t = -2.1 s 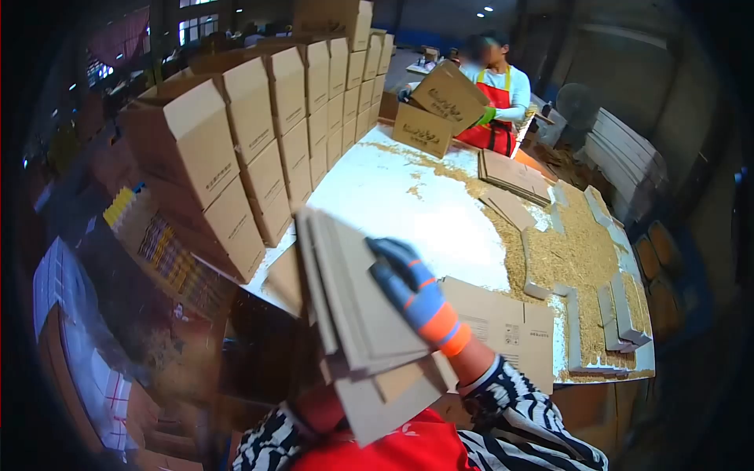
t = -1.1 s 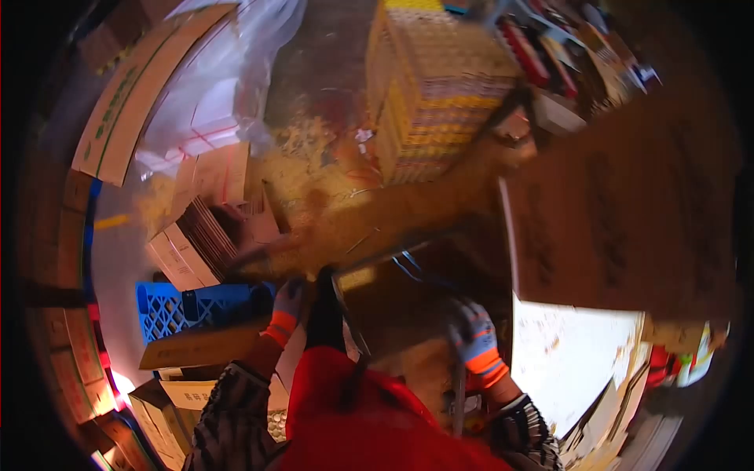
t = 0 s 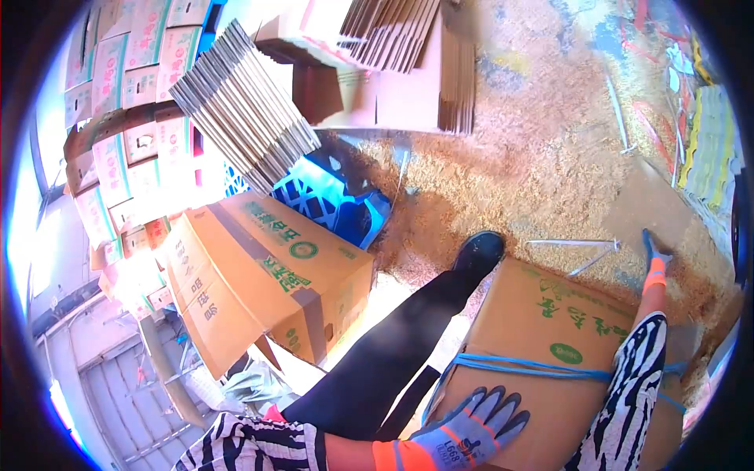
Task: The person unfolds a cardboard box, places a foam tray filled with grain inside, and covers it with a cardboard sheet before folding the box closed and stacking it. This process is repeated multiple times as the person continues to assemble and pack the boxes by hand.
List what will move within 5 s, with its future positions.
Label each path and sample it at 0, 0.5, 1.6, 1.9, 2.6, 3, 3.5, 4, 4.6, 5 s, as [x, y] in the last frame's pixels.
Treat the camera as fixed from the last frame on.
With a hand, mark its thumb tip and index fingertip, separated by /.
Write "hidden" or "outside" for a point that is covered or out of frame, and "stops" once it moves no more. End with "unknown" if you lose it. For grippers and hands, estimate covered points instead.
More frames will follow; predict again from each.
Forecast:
cardboard sheet: [654, 212] [725, 242] hidden outside outside stops
left hand: [505, 437]/[522, 415] [556, 461]/[575, 445] outside outside outside unknown

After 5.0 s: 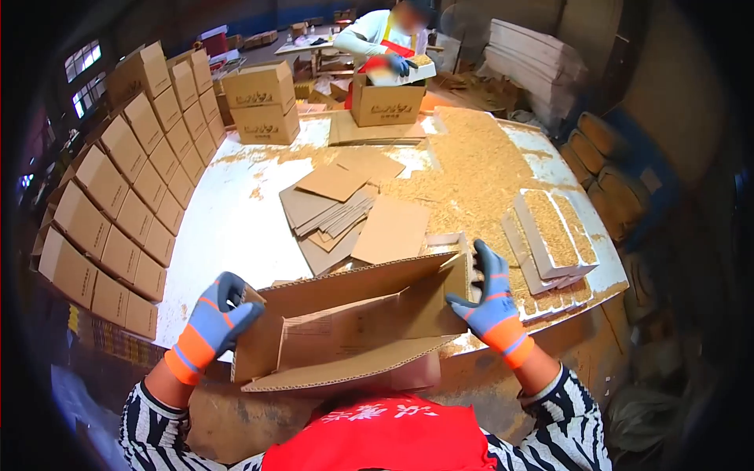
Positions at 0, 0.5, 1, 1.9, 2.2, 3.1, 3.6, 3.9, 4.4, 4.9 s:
brown cardboard box: [351, 324] [341, 290] [370, 292] [357, 328] [358, 324] [333, 337] [332, 325] [339, 327] [353, 315] [351, 363]
foam tray of grain: [544, 233] [544, 233] [544, 233] [544, 233] [544, 233] [544, 233] [542, 236] [545, 253] [471, 236] [362, 311]
left hand: [257, 307]/[244, 301] [270, 272]/[249, 275] [244, 250]/[293, 287] [292, 314]/[261, 260] [294, 300]/[265, 271] [252, 295]/[260, 277] [247, 310]/[249, 278] [251, 311]/[252, 279] [276, 292]/[266, 275] [259, 296]/[266, 282]
right hand: [451, 295]/[479, 244] [373, 357]/[392, 346] [399, 344]/[410, 340] [387, 306]/[402, 256] [398, 349]/[399, 308] [413, 388]/[413, 372] [544, 264]/[555, 259] [566, 282]/[568, 280] [553, 265]/[535, 253] [425, 309]/[440, 273]

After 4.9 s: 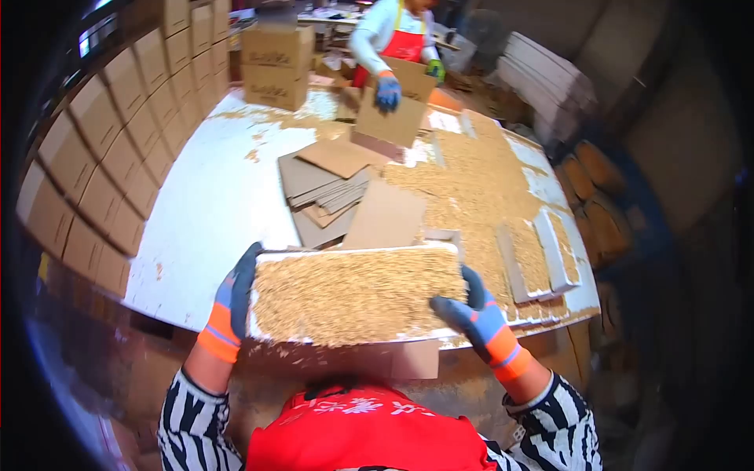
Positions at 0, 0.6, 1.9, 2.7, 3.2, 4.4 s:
brown cardboard box: [348, 351] [339, 310] [336, 352] [336, 352] [371, 276] [329, 310]
foam tray of grain: [356, 294] [337, 304] hidden hidden hidden hidden
foam tray of grain: [558, 247] [558, 247] [378, 288] [348, 306] stops
left hand: [251, 264]/[259, 249] [242, 261]/[247, 252] [268, 262]/[274, 247] [320, 327]/[318, 303] [281, 282]/[283, 245] [270, 279]/[268, 260]
right hand: [437, 302]/[450, 267] [548, 275]/[562, 276] [478, 298]/[477, 257] [415, 308]/[418, 303] [368, 223]/[345, 210] [362, 275]/[342, 259]

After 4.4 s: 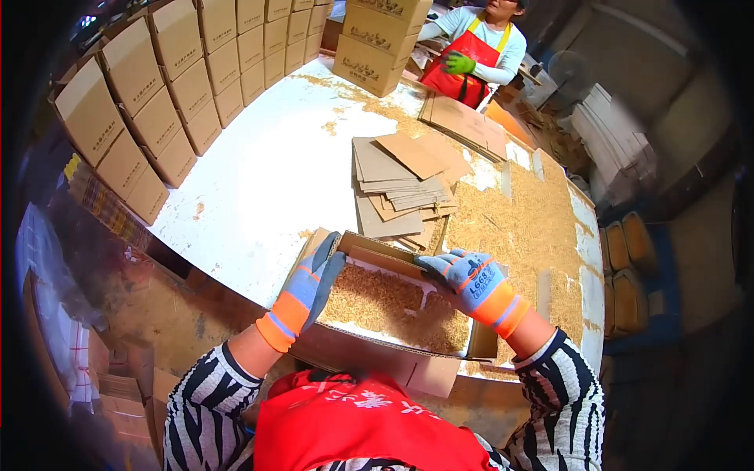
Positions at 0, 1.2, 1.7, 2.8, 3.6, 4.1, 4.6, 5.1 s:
cardboard sheet: hidden [426, 319] [266, 188] [235, 170] stops
brown cardboard box: [395, 306] [413, 311] [265, 182] [244, 188] stops
brown cardboard box: [418, 372] [418, 372] [418, 372] [377, 309] [361, 350] [372, 411] [453, 358] [401, 343]
left hand: [342, 258]/[340, 238] [324, 277]/[333, 273] [192, 182]/[209, 178] unknown
right hand: [435, 282]/[422, 261] [465, 319]/[478, 296] [318, 183]/[340, 171] [445, 328]/[468, 322] [464, 370]/[458, 343] [480, 340]/[477, 308] [510, 334]/[561, 287] [475, 344]/[460, 332]

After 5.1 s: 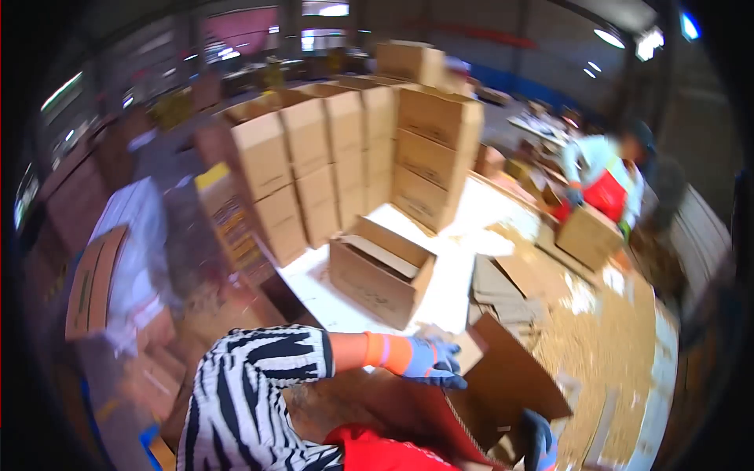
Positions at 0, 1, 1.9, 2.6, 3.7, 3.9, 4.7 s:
brown cardboard box: [489, 394] [497, 404] [491, 402] [490, 392] [493, 423] [493, 423] [488, 396]
foam tray of grain: [577, 428] [577, 428] [577, 428] [573, 432] [500, 389] [481, 387] [466, 398]
left hand: [449, 390]/[452, 381] [464, 340]/[440, 322] [444, 334]/[452, 316] [435, 331]/[437, 315] [458, 324]/[471, 326] [446, 329]/[449, 317] [425, 329]/[437, 307]
right hand: [536, 427]/[527, 417] [580, 425]/[581, 410] [540, 461]/[573, 457] [563, 459]/[563, 467] [563, 411]/[580, 395] [536, 414]/[551, 403] [597, 455]/[593, 462]

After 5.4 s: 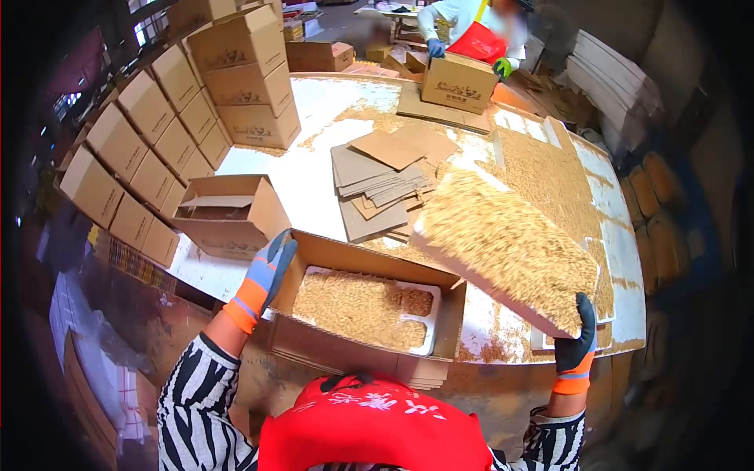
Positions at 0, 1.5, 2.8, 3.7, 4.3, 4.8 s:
cardboard sheet: [388, 148] [388, 148] [391, 246] [350, 305] [376, 313] [384, 320]
foam tray of grain: [507, 245] [351, 304] [349, 305] [349, 305] hidden hidden
left hand: [295, 247]/[291, 232] [397, 337]/[408, 323] [294, 268]/[297, 244] [284, 268]/[293, 243] [325, 306]/[322, 276] [326, 302]/[324, 276]
right hand: [567, 316]/[575, 295] [441, 276]/[453, 274] [484, 272]/[467, 252] [413, 355]/[388, 339] [426, 364]/[408, 357] [449, 374]/[439, 370]

